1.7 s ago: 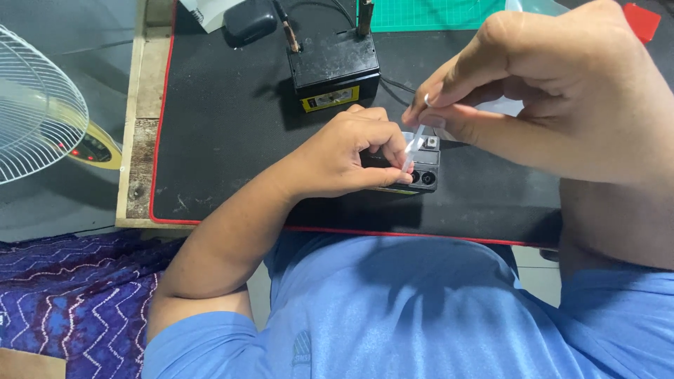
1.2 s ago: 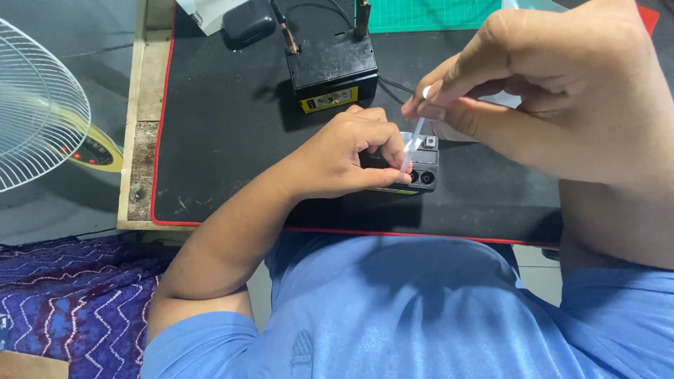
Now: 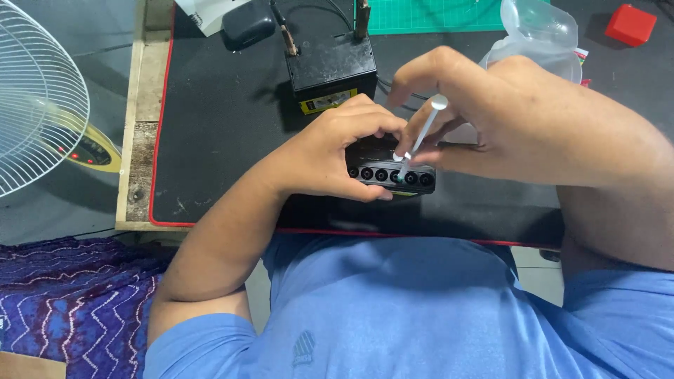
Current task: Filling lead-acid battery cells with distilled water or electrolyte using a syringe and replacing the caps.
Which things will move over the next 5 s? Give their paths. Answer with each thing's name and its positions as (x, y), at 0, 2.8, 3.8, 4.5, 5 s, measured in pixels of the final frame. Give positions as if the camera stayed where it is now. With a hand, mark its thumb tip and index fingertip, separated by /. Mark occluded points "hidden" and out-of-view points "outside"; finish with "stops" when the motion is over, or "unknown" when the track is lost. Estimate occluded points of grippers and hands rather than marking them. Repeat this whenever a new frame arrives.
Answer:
clear syringe with green needle hub: (412, 151) hidden hidden hidden (473, 132)
left hand: (391, 199)/(408, 139) (385, 189)/(409, 137) (386, 190)/(409, 138) (387, 199)/(410, 127) (375, 192)/(404, 119)

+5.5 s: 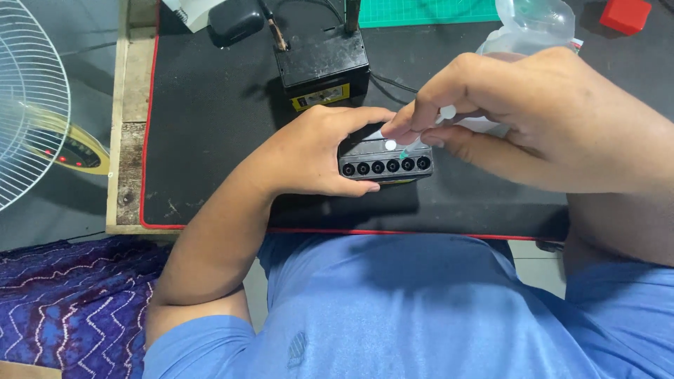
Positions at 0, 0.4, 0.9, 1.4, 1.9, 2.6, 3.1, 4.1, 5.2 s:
clear syringe with green needle hub: (420, 138) (408, 146) (404, 154) (404, 158) (406, 156) (408, 148) (414, 143) (412, 130) (405, 137)
left hand: (376, 190)/(397, 116) (377, 195)/(394, 117) (397, 179)/(391, 160) (401, 172)/(403, 163) (401, 177)/(400, 162) (405, 174)/(394, 168) (405, 173)/(396, 166) (372, 158)/(403, 130) (368, 145)/(403, 116)
right hand: (431, 135)/(419, 118) (417, 149)/(397, 131) (410, 164)/(389, 152) (418, 152)/(415, 147) (413, 155)/(406, 150) (415, 135)/(427, 129) (424, 120)/(469, 85) (416, 144)/(446, 45) (417, 138)/(418, 121)

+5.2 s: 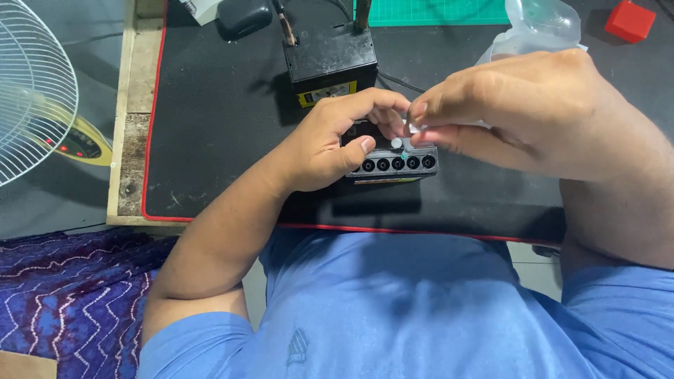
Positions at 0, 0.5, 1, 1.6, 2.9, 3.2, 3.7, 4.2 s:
clear syringe with green needle hub: (412, 134) (422, 134) (408, 142) (412, 145) (414, 147) stops
left hand: (375, 140)/(410, 113) (379, 142)/(412, 114) (379, 142)/(411, 118) (381, 146)/(409, 125) (404, 159)/(410, 154) (410, 165)/(407, 162) (408, 173)/(408, 168) (409, 172)/(407, 168)
right hand: (424, 135)/(426, 118) (435, 125)/(441, 103) (419, 144)/(422, 125) (411, 153)/(424, 137) (410, 162)/(424, 145) (413, 149)/(414, 136) (420, 146)/(424, 132) (420, 125)/(433, 117)

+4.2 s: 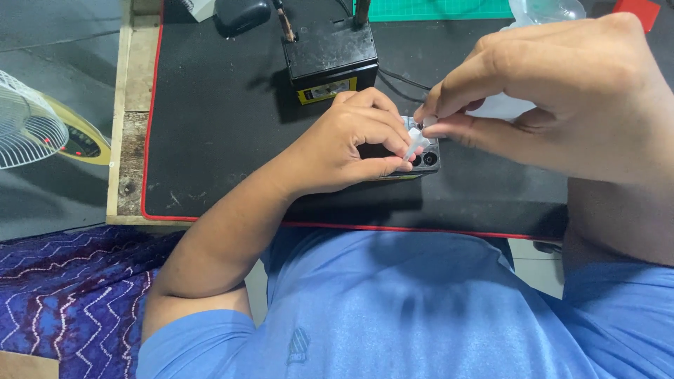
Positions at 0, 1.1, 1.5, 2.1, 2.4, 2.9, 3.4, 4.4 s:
clear syringe with green needle hub: (417, 142) (420, 137) (421, 134) (421, 133) (423, 130) (423, 127) (421, 130) (420, 132)
left hand: (409, 169)/(407, 165) (410, 167)/(409, 166) (409, 167)/(408, 165) (409, 167)/(405, 164) (410, 167)/(407, 164) (408, 169)/(410, 161) (405, 171)/(410, 158) (374, 144)/(410, 142)
right hand: (420, 121)/(433, 113) (427, 117)/(434, 100) (436, 109)/(453, 86) (444, 104)/(492, 73) (439, 115)/(453, 71) (427, 161)/(405, 76) (432, 144)/(400, 72) (426, 147)/(400, 70)

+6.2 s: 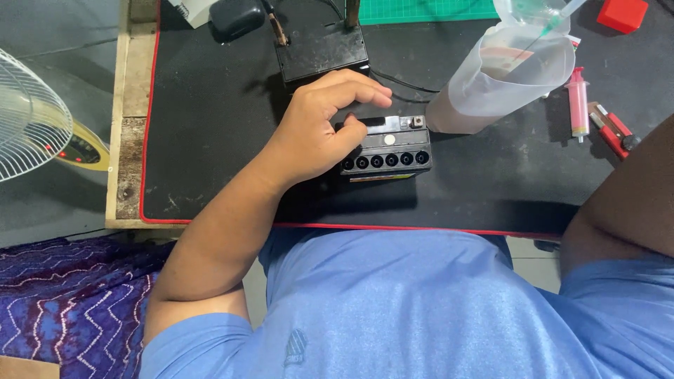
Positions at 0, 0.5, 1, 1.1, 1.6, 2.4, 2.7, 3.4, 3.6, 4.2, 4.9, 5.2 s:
clear syringe with green needle hub: hidden hidden (473, 95) (437, 115) (409, 125) (403, 144) (405, 147) (402, 147) (402, 146) (409, 146) (413, 141) (419, 134)
left hand: (353, 121)/(387, 107) (352, 121)/(386, 106) (353, 120)/(387, 109) (353, 120)/(385, 111) (354, 122)/(385, 112) (368, 148)/(394, 134) (389, 165)/(399, 147) (400, 165)/(393, 156) (400, 164)/(397, 154) (391, 154)/(407, 132) (399, 163)/(398, 150) (400, 163)/(397, 152)

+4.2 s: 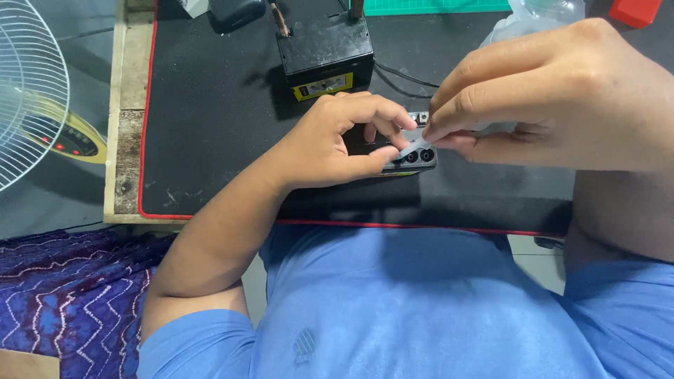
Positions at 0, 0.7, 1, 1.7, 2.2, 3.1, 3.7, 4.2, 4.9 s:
clear syringe with green needle hub: (415, 145) (419, 139) (425, 132) (425, 131) (417, 129) (407, 138) (408, 132) (401, 136) (399, 128)
left hand: (395, 152)/(413, 129) (403, 161)/(403, 149) (404, 161)/(401, 150) (403, 161)/(403, 144) (395, 154)/(399, 135) (384, 149)/(397, 128) (378, 142)/(395, 129) (376, 139)/(391, 131) (381, 149)/(396, 137)
right hand: (442, 143)/(436, 141) (432, 127)/(436, 110) (453, 120)/(451, 108) (469, 107)/(480, 74) (426, 154)/(452, 115) (422, 132)/(410, 123) (414, 135)/(388, 86) (409, 127)/(376, 108) (411, 132)/(401, 107)

